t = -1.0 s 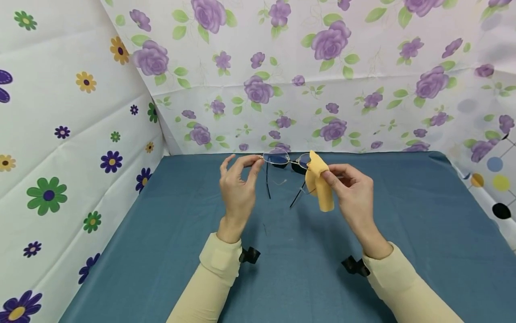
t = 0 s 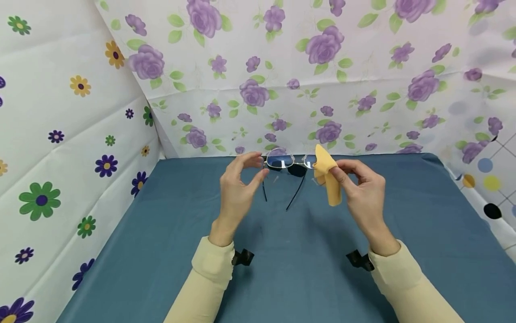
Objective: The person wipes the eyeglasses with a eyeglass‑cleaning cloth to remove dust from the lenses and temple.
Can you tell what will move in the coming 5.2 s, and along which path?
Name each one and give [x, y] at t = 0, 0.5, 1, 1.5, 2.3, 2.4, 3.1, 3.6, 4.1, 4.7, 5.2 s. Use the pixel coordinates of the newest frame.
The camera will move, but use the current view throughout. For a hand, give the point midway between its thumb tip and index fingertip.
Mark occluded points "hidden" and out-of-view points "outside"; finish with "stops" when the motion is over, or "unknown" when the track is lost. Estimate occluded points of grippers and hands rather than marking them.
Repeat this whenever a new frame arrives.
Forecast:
wire-rimmed eyeglasses: [298, 161] [293, 170] [292, 173] [290, 178] [290, 180] [290, 180] [290, 184] stops
yellow cleaning cloth: [327, 172] [323, 174] [322, 174] [320, 175] [319, 174] [319, 175] [317, 175] [315, 176] [314, 176] [313, 177] [308, 182]
left hand: [263, 162] [274, 168] [277, 170] [282, 177] [280, 179] [281, 180] [285, 184] [286, 188] stops
right hand: [326, 166] [321, 170] [320, 171] [318, 174] [319, 175] [318, 175] [318, 175] [316, 177] [315, 177] [315, 178] [305, 179]

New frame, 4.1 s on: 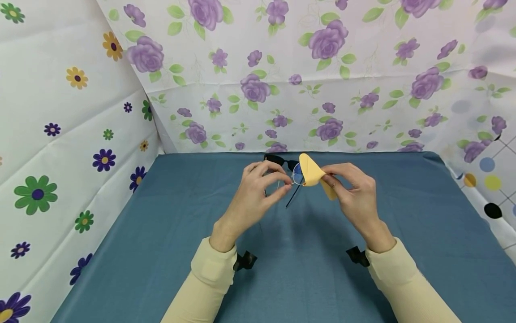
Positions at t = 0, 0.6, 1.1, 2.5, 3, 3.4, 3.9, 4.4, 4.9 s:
yellow cleaning cloth: [315, 173] [314, 174] [309, 179] [309, 182] [307, 186] stops
right hand: [316, 174] [316, 175] [306, 176] [309, 173] [309, 177] [308, 178] stops

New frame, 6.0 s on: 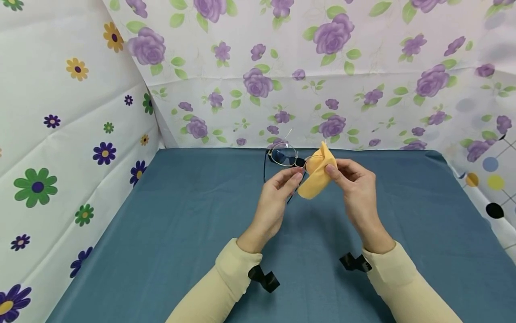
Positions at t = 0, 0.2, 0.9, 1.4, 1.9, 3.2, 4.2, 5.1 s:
wire-rimmed eyeglasses: [300, 165] [294, 168] [290, 166] [291, 167] [291, 168] [284, 163] [282, 162] [289, 169]
yellow cleaning cloth: [317, 171] [311, 175] [302, 186] [305, 186] [311, 184] [300, 184] [304, 187] [297, 190]
left hand: [297, 172] [291, 171] [286, 168] [288, 171] [287, 171] [282, 168] [277, 165] [286, 170]
right hand: [320, 164] [315, 168] [303, 175] [304, 173] [306, 176] [296, 186] [300, 183] [291, 189]

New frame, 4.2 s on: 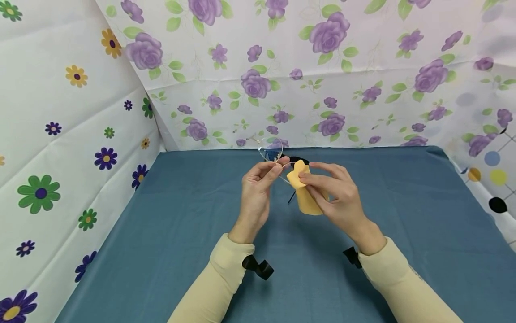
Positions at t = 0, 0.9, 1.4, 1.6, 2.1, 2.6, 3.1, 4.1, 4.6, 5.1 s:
yellow cleaning cloth: [304, 187] [296, 190] [305, 184] [305, 184] [297, 189] [297, 192] [303, 186] [292, 198] [301, 185] [300, 190]
right hand: [299, 183] [291, 189] [299, 182] [299, 182] [291, 190] [292, 191] [298, 183] [288, 196] [295, 186] [295, 190]

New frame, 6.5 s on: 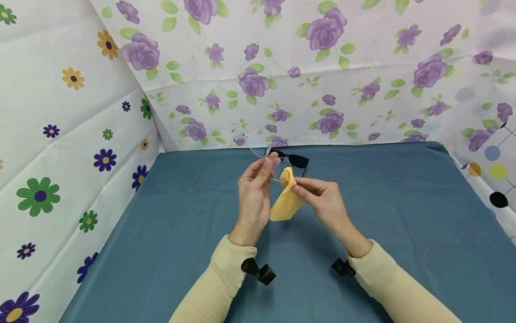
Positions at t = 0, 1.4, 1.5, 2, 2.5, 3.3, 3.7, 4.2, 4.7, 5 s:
wire-rimmed eyeglasses: [272, 158] [285, 161] [292, 156] [296, 164] [296, 178] [298, 182] [299, 183] [298, 183] [295, 180] [288, 176]
yellow cleaning cloth: [287, 196] [307, 179] [315, 174] [326, 173] [324, 177] [326, 179] [327, 180] [330, 184] [333, 188] [331, 182]
left hand: [266, 160] [280, 162] [286, 166] [288, 165] [291, 181] [294, 188] [295, 188] [294, 187] [289, 184] [282, 178]
right hand: [289, 183] [310, 170] [318, 163] [325, 160] [318, 167] [317, 168] [317, 168] [319, 168] [322, 172] [325, 169]

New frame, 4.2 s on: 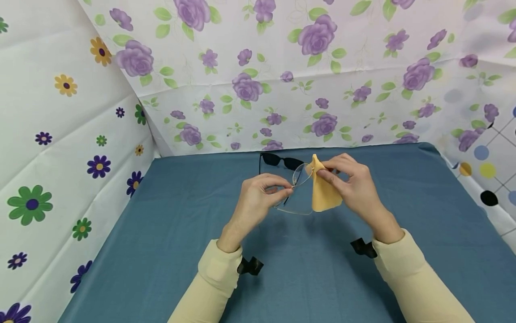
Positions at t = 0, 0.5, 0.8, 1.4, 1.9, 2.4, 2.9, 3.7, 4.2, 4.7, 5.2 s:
wire-rimmed eyeglasses: [293, 186] [290, 183] [283, 179] [279, 174] [277, 173] [275, 172] [275, 171] [272, 170] [277, 174] [290, 185] [291, 185]
yellow cleaning cloth: [324, 187] [327, 190] [326, 184] [332, 171] [333, 171] [331, 171] [333, 173] [336, 175] [336, 165] [321, 180] [315, 183]
left hand: [289, 190] [284, 187] [277, 181] [270, 176] [269, 175] [268, 173] [268, 174] [267, 172] [273, 176] [286, 187] [287, 189]
right hand: [313, 171] [316, 174] [320, 172] [326, 160] [330, 158] [331, 158] [330, 159] [332, 159] [339, 151] [316, 163] [309, 169]

